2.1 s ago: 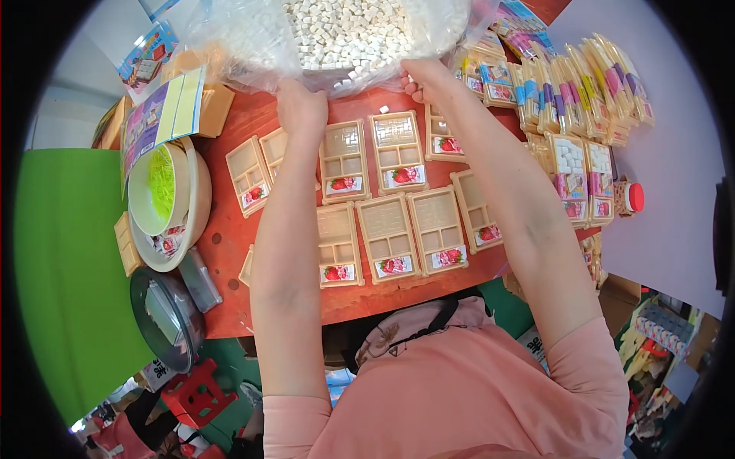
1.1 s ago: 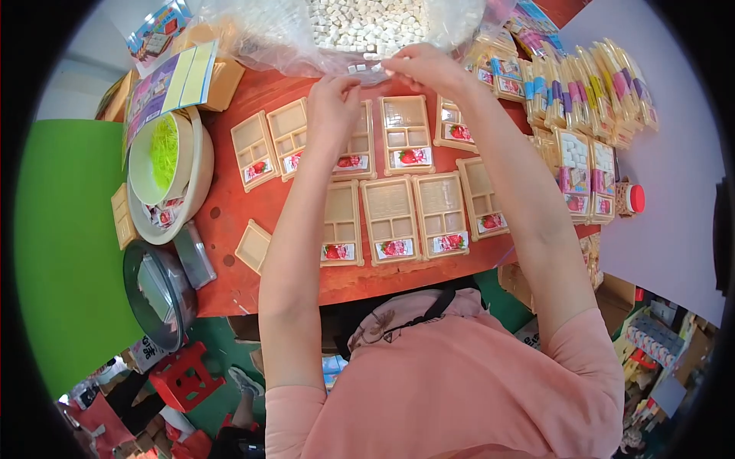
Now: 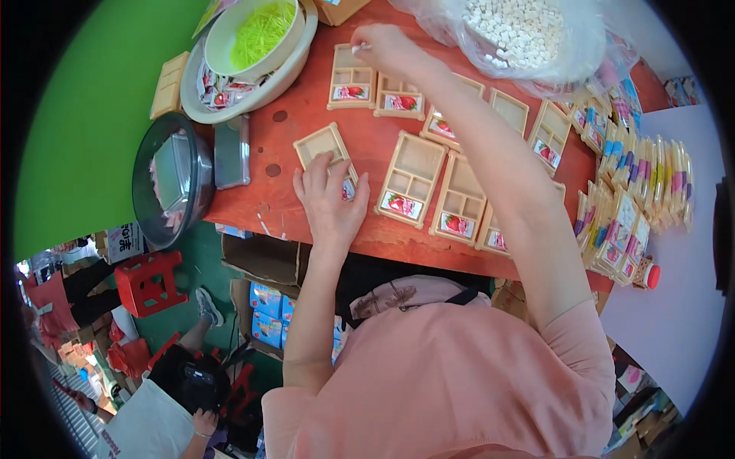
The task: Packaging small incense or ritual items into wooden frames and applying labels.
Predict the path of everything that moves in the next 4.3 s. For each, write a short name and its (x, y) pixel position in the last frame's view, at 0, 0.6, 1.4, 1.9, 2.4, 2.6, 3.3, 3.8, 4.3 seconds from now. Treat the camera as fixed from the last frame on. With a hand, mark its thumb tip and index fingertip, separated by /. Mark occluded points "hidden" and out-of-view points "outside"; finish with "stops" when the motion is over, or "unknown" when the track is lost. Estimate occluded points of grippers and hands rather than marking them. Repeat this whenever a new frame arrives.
handful of small white pieces: hidden hidden (503, 39) (352, 55) hidden hidden hidden hidden hidden
handful of small white pieces: hidden hidden hidden hidden hidden hidden (511, 58) (340, 62) (359, 54)
left hand: (361, 181)/(345, 166) (350, 183)/(340, 172) (342, 96)/(331, 92) (344, 99)/(336, 94) (343, 99)/(333, 88) (345, 99)/(336, 86) (349, 99)/(335, 79) (343, 98)/(333, 82) (353, 94)/(341, 73)
right hand: (353, 53)/(352, 46) (459, 8)/(463, 6) (489, 38)/(490, 35) (351, 61)/(349, 50) (439, 25)/(446, 20) (503, 51)/(507, 48) (511, 53)/(512, 46) (343, 66)/(343, 58) (362, 47)/(361, 42)

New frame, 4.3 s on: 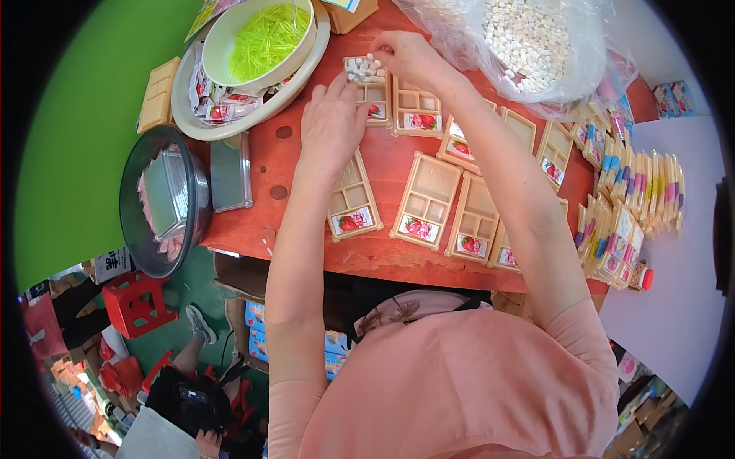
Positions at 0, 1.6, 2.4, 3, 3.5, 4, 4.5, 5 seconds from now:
handful of small white pieces: hidden (508, 56) (413, 72) (419, 82) stops
left hand: (368, 107)/(354, 84) (435, 159)/(432, 141) (430, 162)/(427, 141) (429, 148)/(422, 127) (433, 108)/(413, 89) (423, 140)/(410, 112) (427, 142)/(408, 112) (428, 123)/(414, 95)
right hand: (376, 56)/(374, 51) (502, 56)/(504, 44) (414, 72)/(413, 63) (439, 66)/(429, 63) (518, 70)/(517, 61) (520, 58)/(520, 49) (410, 70)/(415, 68) (430, 64)/(429, 63)

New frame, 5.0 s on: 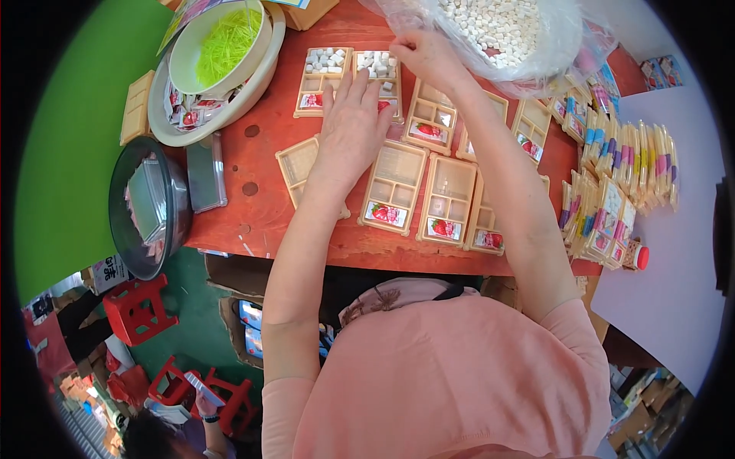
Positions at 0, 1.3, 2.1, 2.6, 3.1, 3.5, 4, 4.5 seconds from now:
handful of small white pieces: hidden (496, 34) (487, 48) (452, 93) stops
handful of small white pieces: hidden hidden hidden hidden hidden hidden (484, 45) (445, 77)
left hand: (391, 108)/(375, 81) (410, 113)/(396, 87) (447, 142)/(434, 121) (447, 136)/(437, 110) (462, 135)/(451, 105) (464, 96)/(463, 90) (425, 91)/(419, 78) (427, 112)/(426, 95)
right hand: (391, 49)/(392, 49) (486, 37)/(485, 24) (466, 53)/(464, 41) (453, 90)/(450, 75) (476, 50)/(476, 41) (471, 46)/(475, 39) (482, 40)/(480, 38) (437, 80)/(437, 68)

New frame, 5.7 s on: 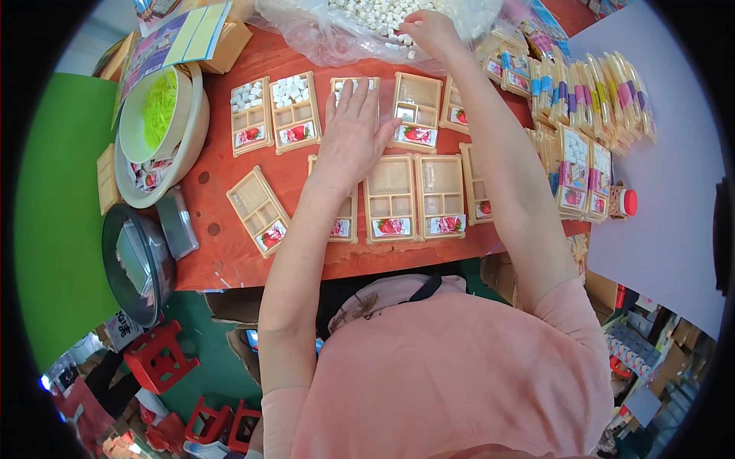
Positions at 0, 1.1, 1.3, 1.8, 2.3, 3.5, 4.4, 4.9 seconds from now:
handful of small white pieces: hidden (400, 31) (409, 27) (402, 90) (412, 101) stops
left hand: (397, 124)/(375, 90) (427, 140)/(412, 113) (423, 140)/(404, 113) (417, 138)/(398, 118) (405, 115)/(397, 104) (392, 67)/(390, 61) (405, 133)/(405, 128) (422, 141)/(415, 118)
right hand: (397, 27)/(403, 21) (394, 35)/(394, 22) (400, 36)/(398, 26) (397, 92)/(394, 74) (418, 73)/(416, 68) (409, 74)/(410, 73) (419, 101)/(425, 99) (406, 78)/(408, 76)

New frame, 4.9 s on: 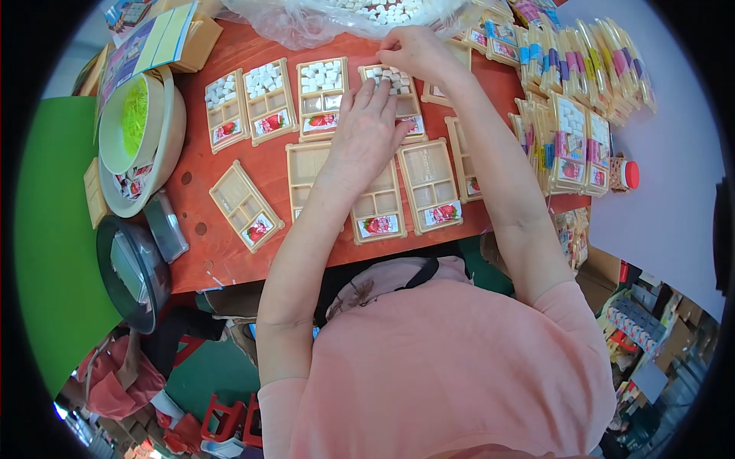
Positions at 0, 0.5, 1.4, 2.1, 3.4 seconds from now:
handful of small white pieces: hidden (387, 10) (406, 74) hidden hidden
left hand: (404, 119)/(394, 95) (400, 157)/(392, 134) (405, 134)/(392, 110) (420, 120)/(399, 81) (456, 140)/(437, 105)
right hand: (383, 55)/(385, 54) (383, 8)/(394, 3) (395, 77)/(395, 69) (409, 65)/(408, 64) (364, 23)/(375, 13)

